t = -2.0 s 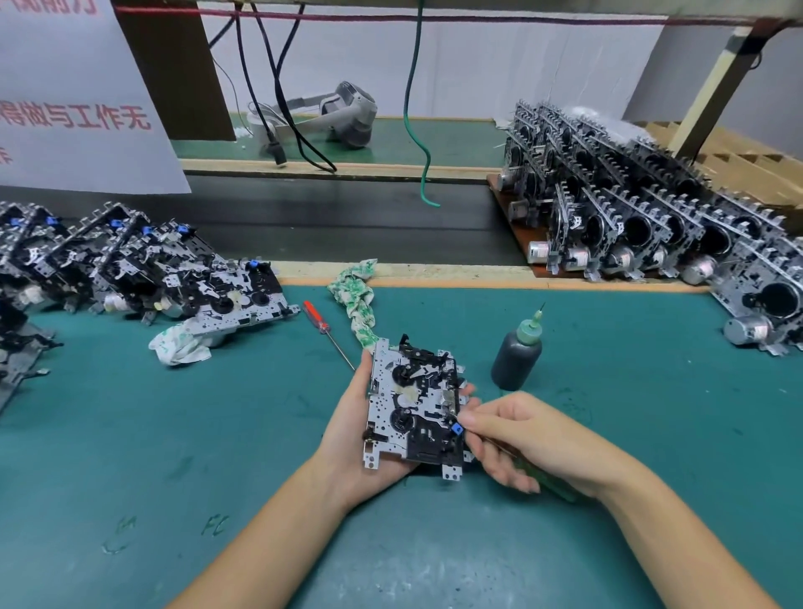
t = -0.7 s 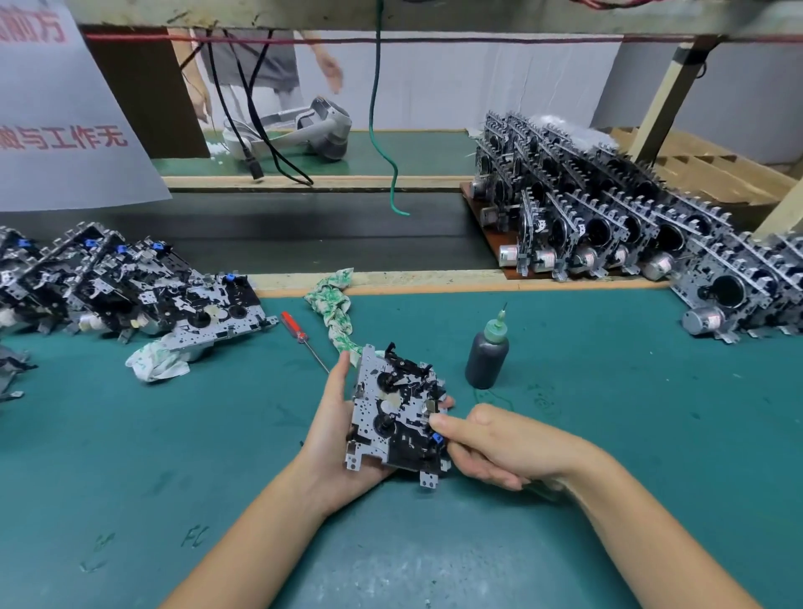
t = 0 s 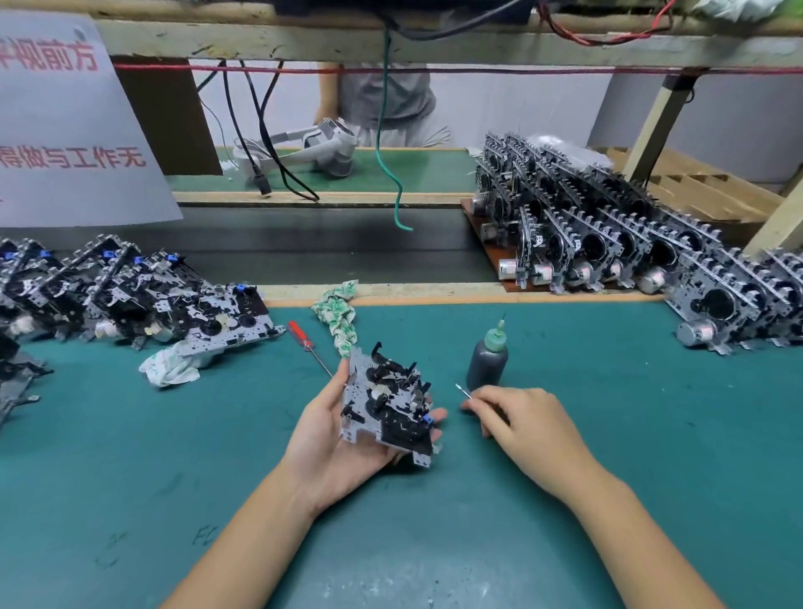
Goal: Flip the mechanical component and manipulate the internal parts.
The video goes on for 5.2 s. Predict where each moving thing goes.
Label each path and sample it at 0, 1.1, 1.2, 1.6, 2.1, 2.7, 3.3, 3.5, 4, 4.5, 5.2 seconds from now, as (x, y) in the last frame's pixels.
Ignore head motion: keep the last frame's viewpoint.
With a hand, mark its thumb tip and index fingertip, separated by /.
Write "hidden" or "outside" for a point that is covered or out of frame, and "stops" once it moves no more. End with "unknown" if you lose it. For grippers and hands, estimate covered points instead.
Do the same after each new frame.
metal cassette deck mechanism: (388, 404) (423, 420) (423, 420) (421, 418) (421, 424) (421, 424) (429, 426) (422, 424) (422, 423) (414, 420) (426, 417)
left hand: (360, 358)/(425, 378) (432, 476)/(369, 465) (427, 475)/(372, 480) (422, 482)/(360, 473) (411, 502)/(358, 482) (417, 480)/(349, 482) (429, 497)/(364, 485) (422, 485)/(355, 483) (419, 492)/(359, 481) (362, 376)/(317, 440) (442, 386)/(443, 384)
right hand: (469, 401)/(461, 411) (453, 451)/(493, 443) (453, 447)/(493, 442) (450, 452)/(493, 447) (448, 457)/(490, 442) (445, 461)/(485, 445) (445, 458)/(498, 445) (450, 456)/(492, 447) (446, 458)/(492, 455) (446, 390)/(472, 459) (429, 434)/(433, 396)

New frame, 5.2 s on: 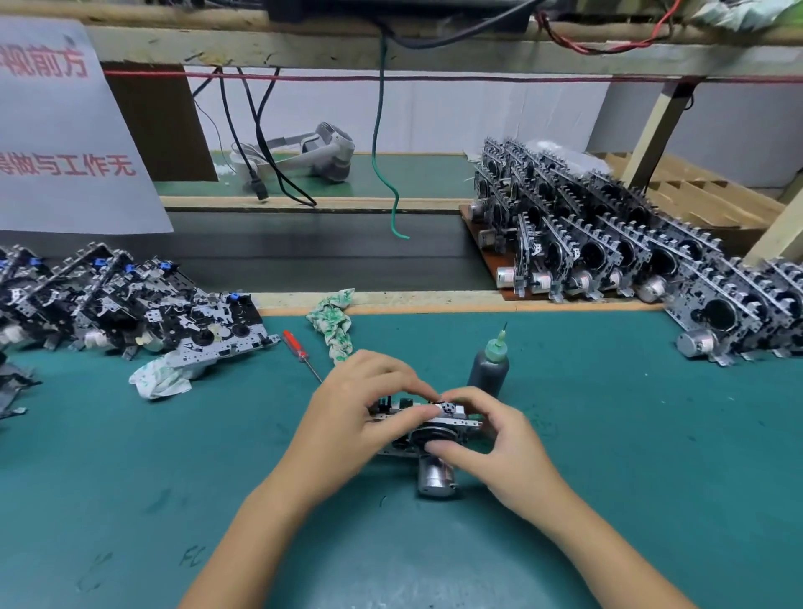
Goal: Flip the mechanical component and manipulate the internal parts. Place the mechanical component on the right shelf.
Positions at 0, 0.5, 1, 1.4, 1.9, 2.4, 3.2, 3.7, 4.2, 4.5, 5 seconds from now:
metal cassette deck mechanism: (420, 434) (420, 435) (422, 435) (422, 436) (425, 438) (422, 436) (489, 462) (679, 372) (704, 333) (700, 331) (701, 314)
left hand: (437, 404)/(439, 400) (431, 406)/(443, 410) (431, 402)/(447, 405) (429, 403)/(445, 406) (427, 405)/(440, 405) (432, 406)/(438, 407) (489, 420)/(482, 422) (665, 324)/(683, 304) (673, 343)/(693, 280) (667, 342)/(678, 278) (696, 300)/(690, 308)
right hand: (424, 451)/(428, 412) (420, 446)/(428, 415) (419, 447)/(428, 417) (423, 445)/(427, 416) (472, 432)/(473, 446) (479, 437)/(467, 439) (504, 433)/(553, 448) (686, 332)/(742, 364) (700, 294)/(722, 318) (690, 287)/(705, 307) (698, 285)/(705, 299)

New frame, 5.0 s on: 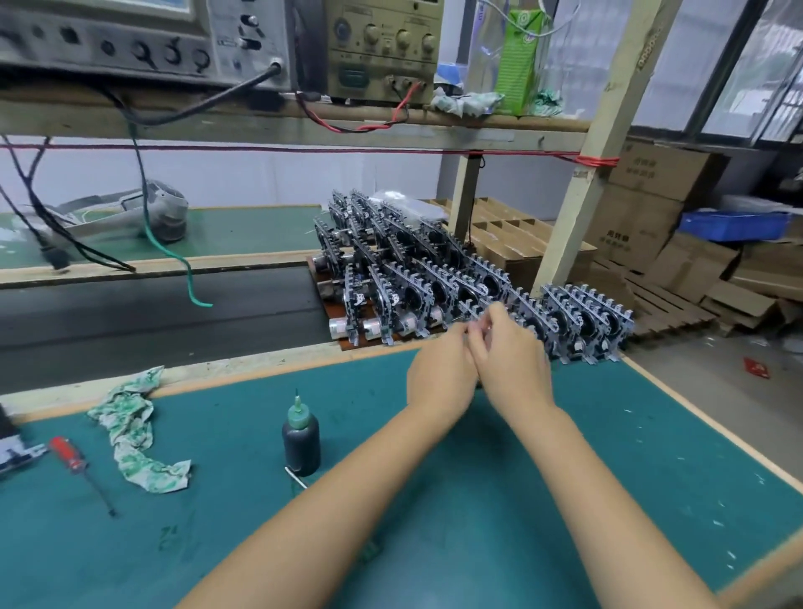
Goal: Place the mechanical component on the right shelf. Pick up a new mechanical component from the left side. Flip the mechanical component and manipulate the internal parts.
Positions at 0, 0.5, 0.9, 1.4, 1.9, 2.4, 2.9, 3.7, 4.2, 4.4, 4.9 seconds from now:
metal cassette deck mechanism: (478, 345) (432, 361) stops
metal cassette deck mechanism: (15, 446) (15, 446) outside (14, 439) (193, 461) (279, 521) (281, 526) (278, 534) (272, 543) stops
left hand: (473, 333)/(476, 340) outside/(19, 557) outside outside outside (84, 586)/(146, 556) outside/(175, 484) outside/(182, 491) outside/(178, 502) outside/(179, 501) outside/(184, 495)
right hand: (473, 321)/(481, 331) outside outside/(3, 425) outside (198, 468)/(153, 461) (314, 509)/(248, 501) (291, 500)/(252, 514) (289, 494)/(259, 503) (268, 489)/(264, 478) (267, 488)/(263, 477) outside/(220, 465)

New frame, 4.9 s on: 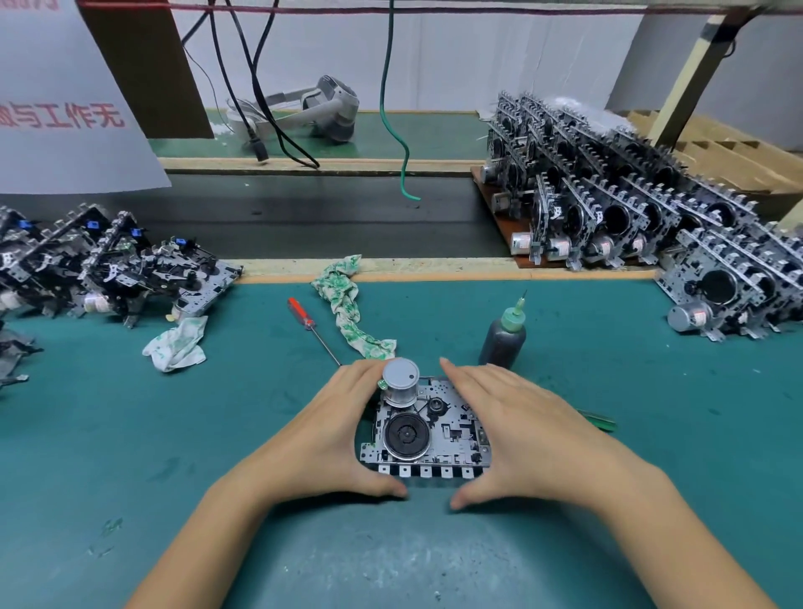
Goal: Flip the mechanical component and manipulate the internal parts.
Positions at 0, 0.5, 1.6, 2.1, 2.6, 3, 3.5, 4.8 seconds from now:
metal cassette deck mechanism: (429, 426) (443, 402) (414, 421) (406, 425) (405, 426) (409, 429) stops
green-handled screwdriver: (592, 419) hidden (535, 413) (515, 473) (510, 476) (533, 486) (516, 463) (535, 485)
left hand: (414, 495)/(416, 366) (423, 442)/(409, 342) (424, 399)/(465, 391) (365, 353)/(445, 392) (367, 352)/(448, 395) (378, 347)/(416, 384) (375, 348)/(450, 390) (379, 352)/(447, 394)
right hand: (439, 507)/(435, 349) (449, 474)/(430, 390) (509, 404)/(522, 412) (447, 421)/(476, 467) (442, 429)/(478, 486) (438, 433)/(492, 484) (456, 415)/(472, 470) (440, 430)/(504, 480)

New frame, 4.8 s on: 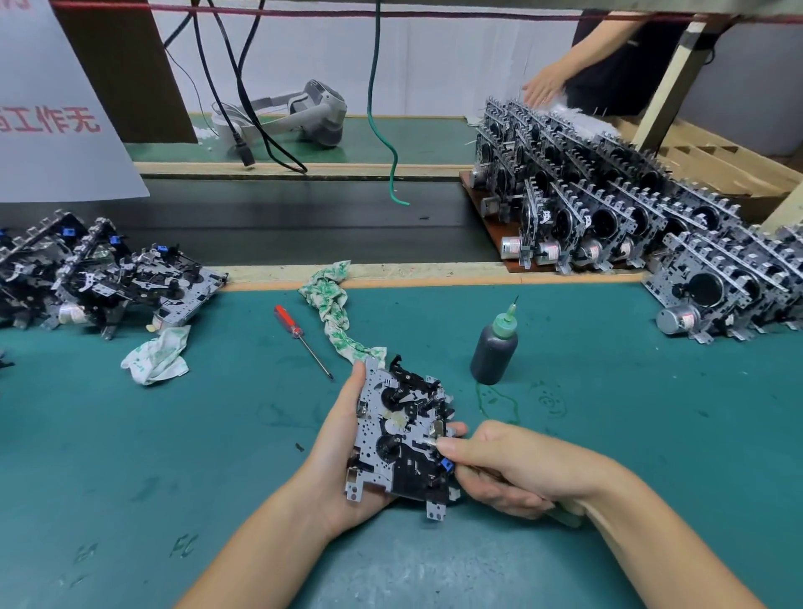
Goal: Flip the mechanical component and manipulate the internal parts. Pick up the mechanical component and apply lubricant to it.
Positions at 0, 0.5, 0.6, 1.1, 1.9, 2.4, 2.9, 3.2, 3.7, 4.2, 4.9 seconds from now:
metal cassette deck mechanism: (403, 436) (402, 433) (402, 434) (405, 434) (406, 434) (407, 427) (407, 424) (394, 434) (414, 450) (424, 432) (425, 429)
green-handled screwdriver: (529, 496) (522, 479) (524, 490) (527, 493) (538, 498) (533, 476) (503, 445) (509, 410) (477, 417) stops
left hand: (368, 360)/(438, 402) (364, 360)/(437, 396) (364, 360)/(439, 400) (364, 360)/(440, 401) (366, 361)/(443, 400) (361, 360)/(447, 399) (351, 360)/(439, 405) (362, 362)/(440, 407) (393, 350)/(428, 426) (430, 467)/(346, 472) (421, 485)/(346, 494)
right hand: (433, 440)/(498, 492) (448, 424)/(511, 479) (438, 427)/(499, 482) (437, 431)/(496, 479) (435, 432)/(499, 476) (462, 384)/(491, 460) (468, 382)/(432, 419) (485, 376)/(465, 396) (464, 493)/(493, 446) (459, 481)/(504, 456) (457, 471)/(505, 455)

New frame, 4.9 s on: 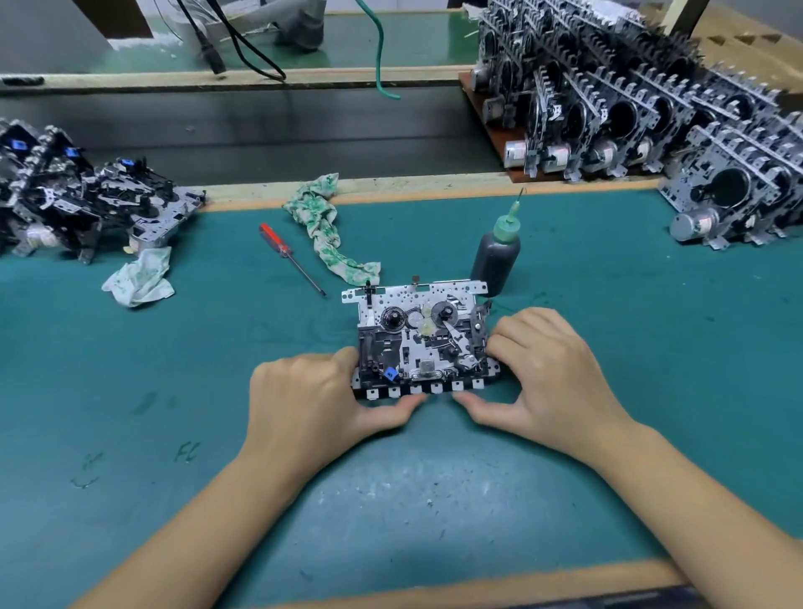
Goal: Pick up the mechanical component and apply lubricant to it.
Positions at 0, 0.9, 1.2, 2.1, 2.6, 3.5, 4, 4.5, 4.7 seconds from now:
left hand: (418, 389)/(343, 402) (425, 415)/(338, 399) (413, 414)/(339, 402) (417, 387)/(345, 392) (424, 425)/(359, 407) (420, 401)/(342, 414) (424, 412)/(346, 412) (418, 389)/(345, 402) (418, 400)/(341, 407)
right hand: (455, 378)/(504, 363) (451, 383)/(507, 370) (456, 385)/(509, 372) (450, 402)/(504, 377) (449, 388)/(512, 374) (456, 400)/(507, 379) (454, 389)/(511, 377) (459, 390)/(497, 368) (459, 390)/(496, 369)

